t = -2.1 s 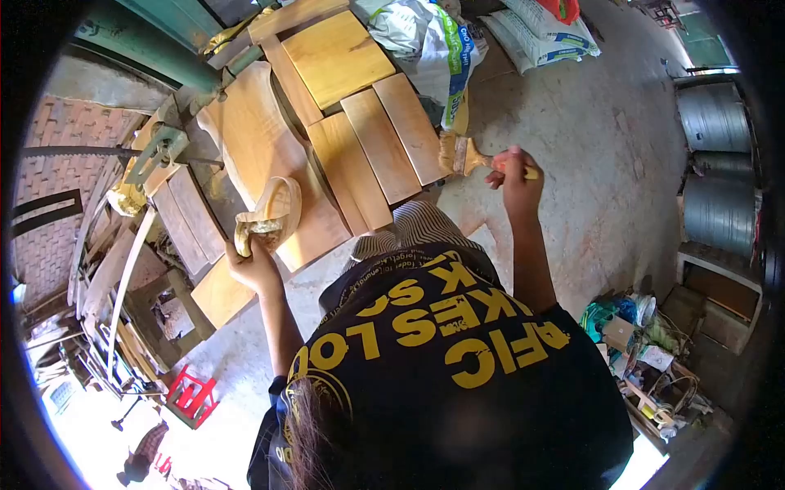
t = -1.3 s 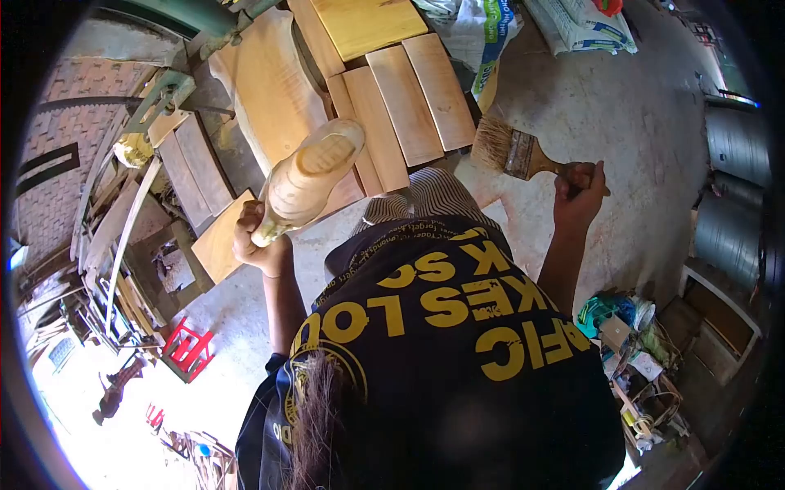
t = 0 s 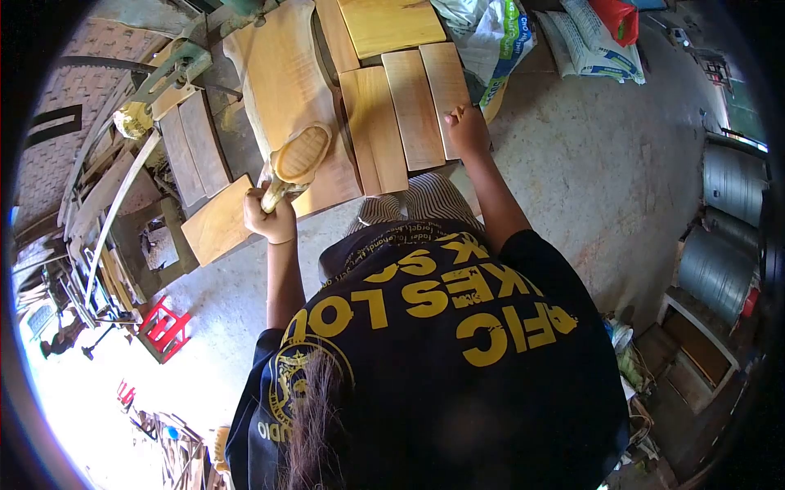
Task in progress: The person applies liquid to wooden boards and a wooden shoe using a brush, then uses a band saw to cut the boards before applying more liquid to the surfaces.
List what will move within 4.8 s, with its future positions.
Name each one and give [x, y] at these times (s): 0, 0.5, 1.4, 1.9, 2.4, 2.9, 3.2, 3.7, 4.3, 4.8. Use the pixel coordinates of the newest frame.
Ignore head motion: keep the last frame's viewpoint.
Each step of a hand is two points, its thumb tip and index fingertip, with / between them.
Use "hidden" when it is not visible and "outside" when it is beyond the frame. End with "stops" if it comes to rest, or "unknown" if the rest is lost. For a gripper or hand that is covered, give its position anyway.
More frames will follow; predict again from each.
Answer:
paintbrush with yellow handle: hidden [479, 172] [500, 185] [521, 126] [330, 183] [317, 193] [328, 171] [434, 53] [440, 114] [417, 85]
stained plastic jug with handle: [294, 164] [293, 158] [292, 153] [297, 159] [310, 168] [307, 170] [307, 169] [310, 158] [301, 168] [304, 202]
left hand: [270, 186]/[266, 192] [263, 177]/[259, 182] [257, 165]/[252, 169] [266, 174]/[261, 178] [285, 179]/[278, 183] [286, 179]/[278, 188] [285, 176]/[278, 183] [274, 161]/[268, 165] [266, 200]/[265, 202] [287, 244]/[287, 248]
right hand: [447, 116]/[457, 112] [460, 113]/[477, 112] [506, 127]/[510, 126] [551, 111]/[548, 115] [325, 188]/[333, 185] [315, 212]/[320, 198] [320, 179]/[322, 171] [435, 58]/[444, 60] [438, 107]/[452, 108] [412, 81]/[427, 85]

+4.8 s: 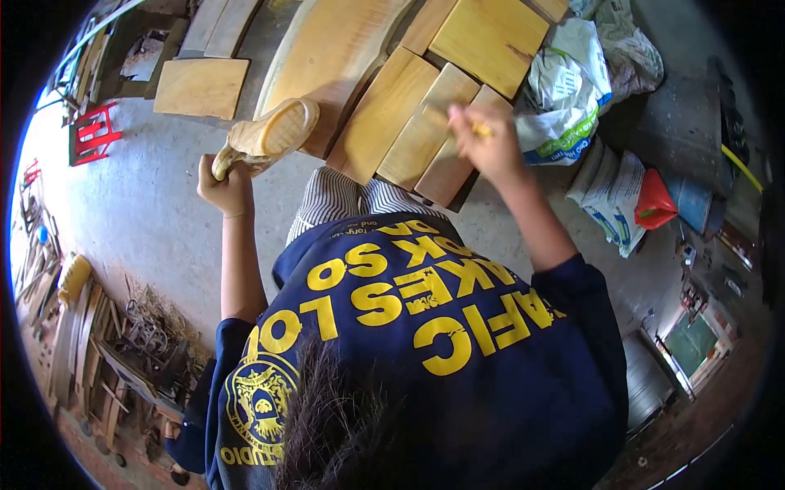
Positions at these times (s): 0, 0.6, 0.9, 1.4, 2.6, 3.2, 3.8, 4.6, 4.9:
paintbrush with yellow handle: [451, 121] [371, 105] [378, 84] [386, 79] [395, 86] [447, 96] [443, 93] [432, 70] [379, 119]
right hand: [451, 115]/[459, 129] [362, 109]/[374, 114] [376, 70]/[383, 77] [378, 68]/[388, 80] [414, 64]/[409, 83] [465, 84]/[461, 96] [461, 87]/[456, 99] [424, 72]/[424, 70] [376, 110]/[385, 118]

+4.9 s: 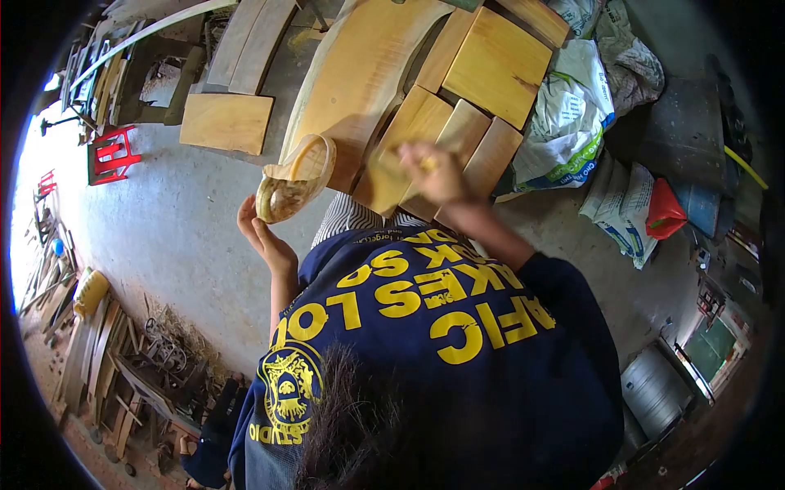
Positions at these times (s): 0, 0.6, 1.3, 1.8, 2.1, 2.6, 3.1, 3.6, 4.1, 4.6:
paintbrush with yellow handle: [402, 163] [523, 67] [458, 54] [473, 23] [449, 71] [438, 111] [496, 120] [512, 157] [515, 98] [492, 81]
stained plastic jug with handle: [296, 179] [325, 183] [323, 175] [320, 161] [317, 163] [316, 164] [319, 165] [325, 165] [334, 137] [336, 120]
left hand: [253, 219]/[249, 199] [293, 209]/[293, 199] [296, 193]/[287, 192] [293, 189]/[284, 188] [292, 190]/[287, 190] [293, 188]/[287, 191] [293, 189]/[286, 187] [292, 186]/[284, 183] [308, 146]/[292, 145] [312, 131]/[299, 132]
right hand: [400, 155]/[407, 162] [534, 41]/[527, 51] [461, 10]/[460, 21] outside [471, 26]/[465, 47] [436, 100]/[439, 111] [497, 124]/[498, 136] [520, 166]/[527, 179] [556, 82]/[538, 94] [502, 60]/[503, 63]

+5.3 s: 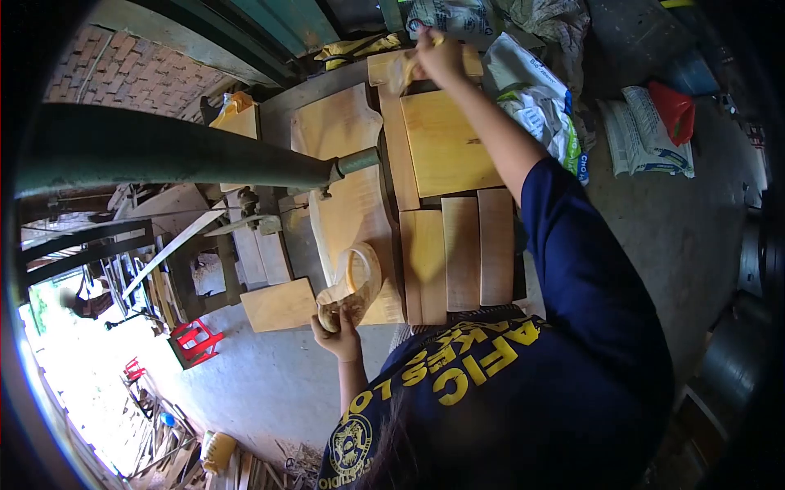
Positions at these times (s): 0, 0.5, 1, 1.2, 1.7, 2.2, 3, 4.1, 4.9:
paintbrush with yellow handle: [408, 65] [462, 42] [445, 67] [474, 58] [513, 86] [430, 319] [472, 344] [380, 377] [333, 380]
stained plastic jug with handle: [351, 285] [351, 285] [351, 285] [349, 286] [348, 288] [383, 310] [449, 348] [375, 355] [329, 366]
left hand: [342, 306]/[331, 310] [341, 310]/[327, 310] [341, 310]/[325, 310] [340, 309]/[327, 309] [341, 305]/[334, 311] [405, 344]/[386, 351] [460, 384]/[449, 379] [377, 370]/[364, 365] [333, 375]/[326, 365]
right hand: [414, 32]/[409, 47] [448, 2]/[446, 5] [447, 50]/[442, 47] [460, 47]/[457, 46] [504, 64]/[503, 63] [480, 299]/[466, 305] [463, 352]/[463, 341] [379, 390]/[379, 374] [335, 387]/[339, 377]

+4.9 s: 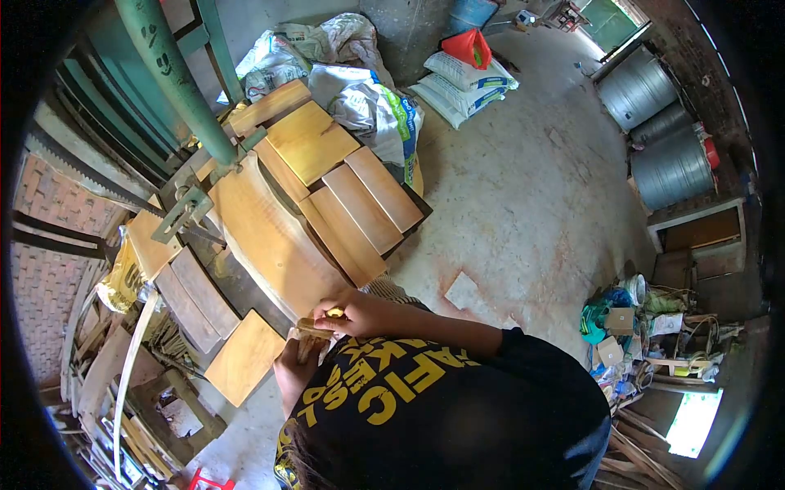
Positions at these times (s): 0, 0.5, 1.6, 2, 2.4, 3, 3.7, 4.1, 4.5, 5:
paintbrush with yellow handle: [315, 323] [320, 293] [278, 273] [284, 316] [281, 306] [267, 291] [276, 328] [257, 321] [310, 337] [306, 359]
stained plastic jug with handle: [309, 336] [305, 346] [305, 372] [304, 392] [302, 382] [295, 375] [300, 398] [313, 413] [315, 426] [323, 428]
left hand: [319, 344]/[306, 338] [316, 354]/[300, 355] [324, 377]/[311, 379] [319, 389]/[309, 388] [317, 382]/[312, 385] [312, 370]/[308, 378] [314, 385]/[305, 389] [326, 401]/[318, 401] [322, 405]/[317, 410] [326, 408]/[323, 414]
right hand: [320, 327]/[319, 320] [326, 285]/[330, 285] [271, 262]/[279, 265] [267, 298]/[280, 304] [262, 289]/[276, 296] [259, 284]/[272, 288] [274, 317]/[289, 317] [244, 304]/[256, 309] [299, 328]/[310, 324] [304, 358]/[310, 354]

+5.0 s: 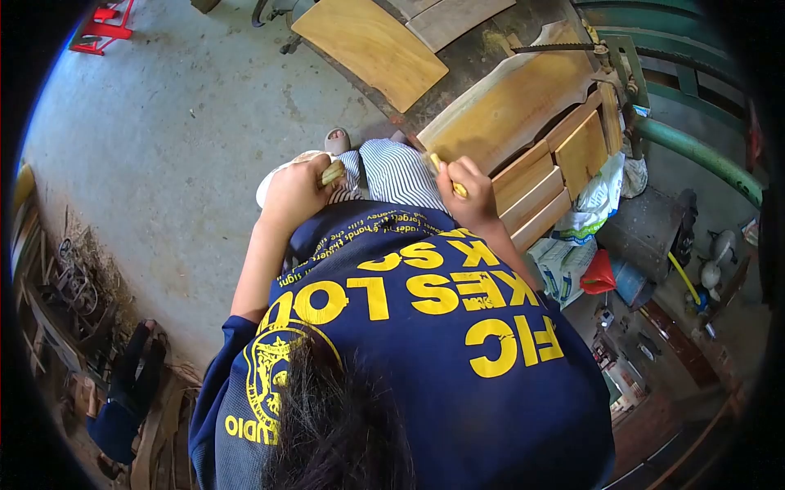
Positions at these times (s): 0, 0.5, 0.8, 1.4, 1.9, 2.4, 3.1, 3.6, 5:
paintbrush with yellow handle: [439, 168] [424, 154] [444, 184] [582, 151] [583, 118] [515, 182] [513, 185] [527, 189] [548, 142]
stained plastic jug with handle: [298, 176] [301, 175] [408, 166] [488, 151] [497, 144] [493, 150] [490, 155] [476, 153] [496, 155]
left hand: [339, 181]/[323, 174] [340, 182]/[324, 174] [405, 205]/[388, 188] [487, 187]/[482, 169] [491, 163]/[479, 150] [489, 180]/[483, 165] [487, 186]/[474, 168] [470, 180]/[465, 167] [498, 184]/[485, 162]
right hand: [440, 166]/[449, 177] [441, 152]/[446, 163] [448, 181]/[447, 183] [602, 166]/[588, 162] [583, 111]/[575, 113] [522, 194]/[510, 194] [527, 190]/[511, 193] [543, 210]/[528, 207] [574, 136]/[558, 142]

